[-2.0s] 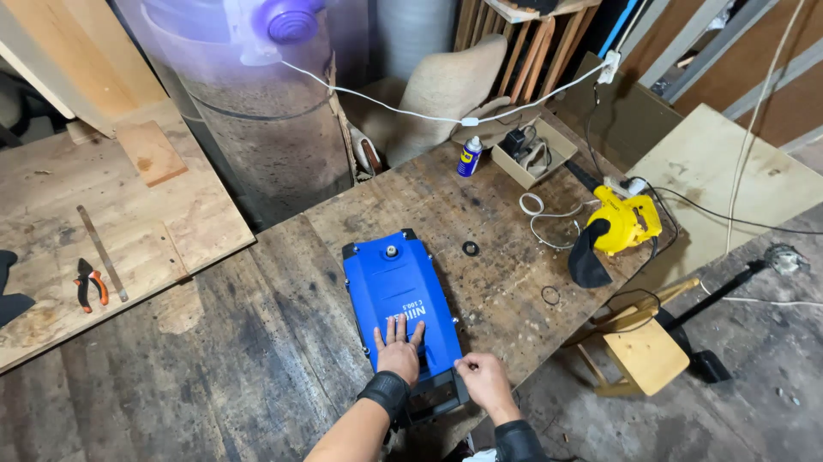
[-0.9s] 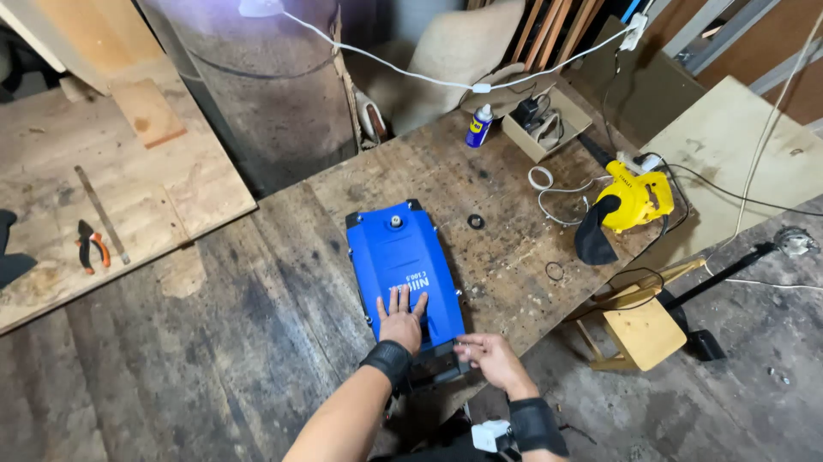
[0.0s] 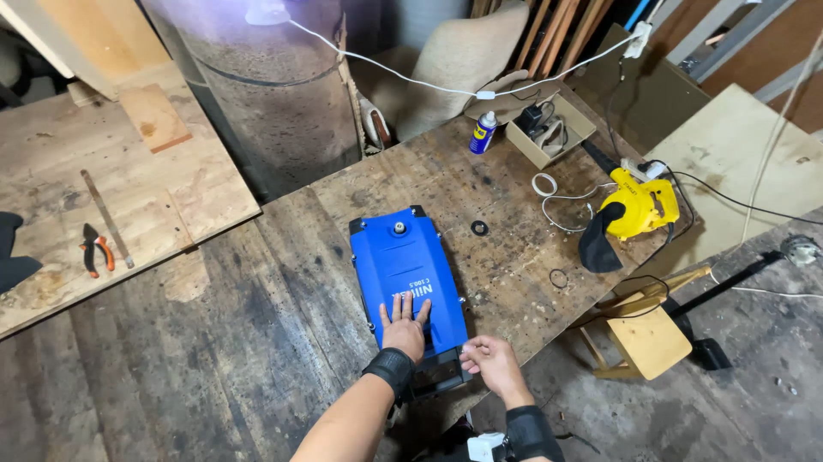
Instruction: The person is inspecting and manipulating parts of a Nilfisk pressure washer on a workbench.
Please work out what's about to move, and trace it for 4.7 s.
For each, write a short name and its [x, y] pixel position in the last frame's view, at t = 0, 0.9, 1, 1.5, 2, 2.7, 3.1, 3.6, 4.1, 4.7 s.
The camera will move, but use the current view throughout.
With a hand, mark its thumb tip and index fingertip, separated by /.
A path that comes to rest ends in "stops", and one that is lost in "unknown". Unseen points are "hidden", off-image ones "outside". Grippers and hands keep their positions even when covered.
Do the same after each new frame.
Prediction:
right hand: [467, 345]/[463, 347] [460, 356]/[458, 343] [459, 350]/[462, 346] [463, 353]/[466, 343] [461, 342]/[472, 358] [463, 355]/[460, 343] [458, 341]/[464, 337] [464, 352]/[463, 338] [466, 347]/[480, 359] [455, 357]/[458, 358]

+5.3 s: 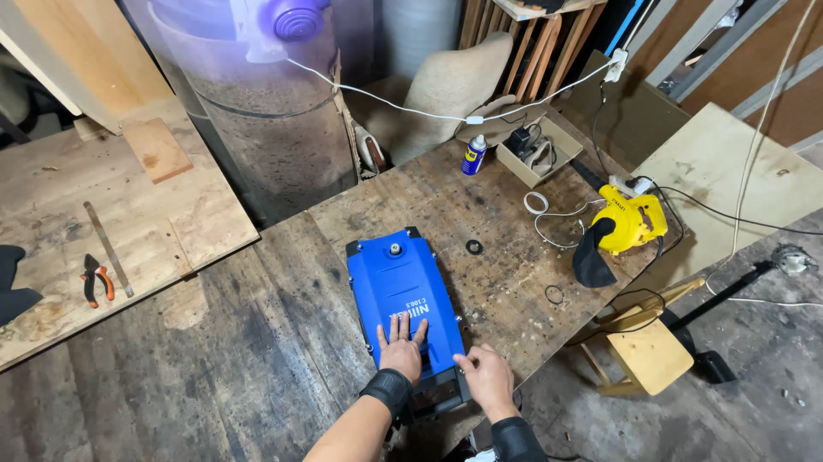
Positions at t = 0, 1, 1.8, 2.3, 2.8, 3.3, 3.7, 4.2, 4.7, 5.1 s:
small metal hex key: [462, 364] [468, 367] [470, 365] [469, 364] [466, 367] [466, 369] [465, 367] [460, 367] [462, 341] [462, 320]
right hand: [455, 356]/[468, 363] [464, 374]/[464, 364] [473, 357]/[477, 369] [477, 358]/[487, 370] [475, 368]/[477, 367] [468, 371]/[470, 367] [474, 371]/[479, 375] [461, 363]/[467, 368] [463, 345]/[468, 351] [470, 318]/[473, 316]

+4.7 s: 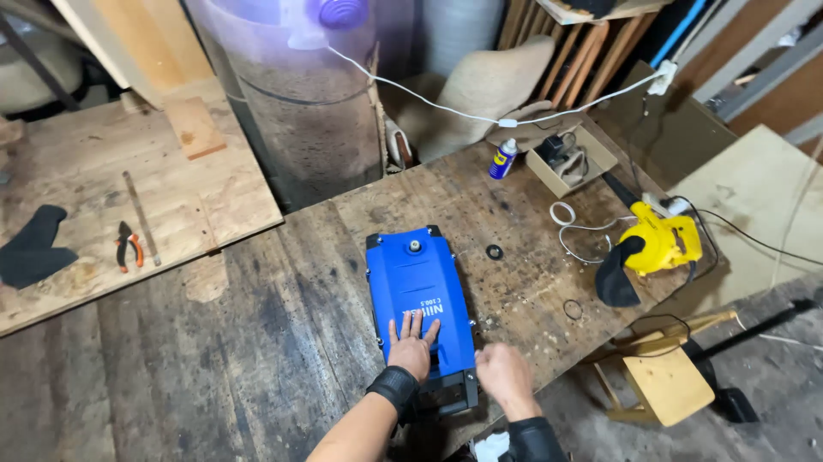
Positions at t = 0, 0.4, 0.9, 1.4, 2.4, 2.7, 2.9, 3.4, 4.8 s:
small metal hex key: [477, 348] [480, 327] stops
right hand: [479, 353]/[482, 359] [488, 326]/[491, 324] [485, 319]/[488, 316] [488, 319]/[490, 317] [479, 322]/[482, 319] [484, 319]/[486, 315] [485, 318]/[487, 315] [487, 322]/[489, 320] [479, 323]/[475, 317]

